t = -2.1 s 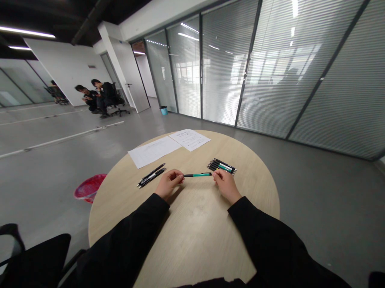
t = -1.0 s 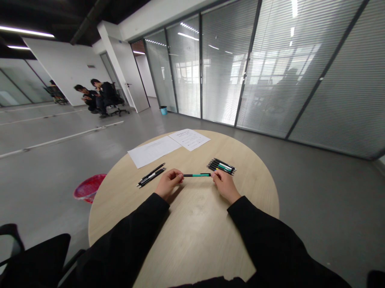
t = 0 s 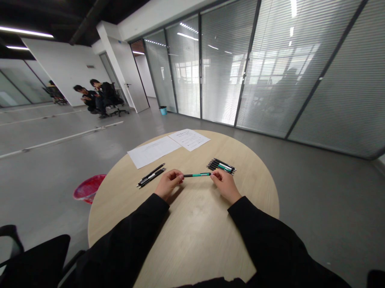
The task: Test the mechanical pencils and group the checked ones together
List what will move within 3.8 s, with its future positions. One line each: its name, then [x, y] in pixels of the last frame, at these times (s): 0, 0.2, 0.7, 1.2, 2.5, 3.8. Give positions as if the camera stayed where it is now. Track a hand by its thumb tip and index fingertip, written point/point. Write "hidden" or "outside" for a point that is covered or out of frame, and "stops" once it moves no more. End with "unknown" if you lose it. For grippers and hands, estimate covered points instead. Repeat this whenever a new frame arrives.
green mechanical pencil with black grip: [197, 174] [197, 174] [197, 175] [197, 176] [218, 177] [218, 175]
right hand: [212, 175]/[211, 177] [212, 175]/[212, 177] [212, 175]/[212, 179] [212, 175]/[213, 181] [230, 182]/[230, 183] [231, 181]/[231, 185]

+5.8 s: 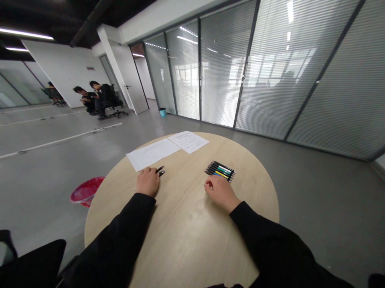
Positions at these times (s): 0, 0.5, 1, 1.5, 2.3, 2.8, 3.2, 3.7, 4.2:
black mechanical pencil: [154, 173] [153, 173] [152, 172] [170, 172] [186, 178] [185, 178] [189, 176] [193, 177] [195, 178]
left hand: [159, 173]/[158, 172] [156, 174]/[156, 175] [156, 172]/[155, 172] [172, 174]/[172, 173] [184, 176]/[184, 176] [184, 176]/[183, 176] [181, 175]/[180, 175] [180, 179]/[179, 179] [181, 180]/[179, 180]
right hand: [207, 185]/[208, 187] [201, 189]/[201, 192] [198, 192]/[198, 194] [197, 190]/[195, 191] [196, 189]/[192, 182] [198, 186]/[195, 185] [204, 180]/[201, 179] [209, 177]/[206, 174] [210, 176]/[209, 175]

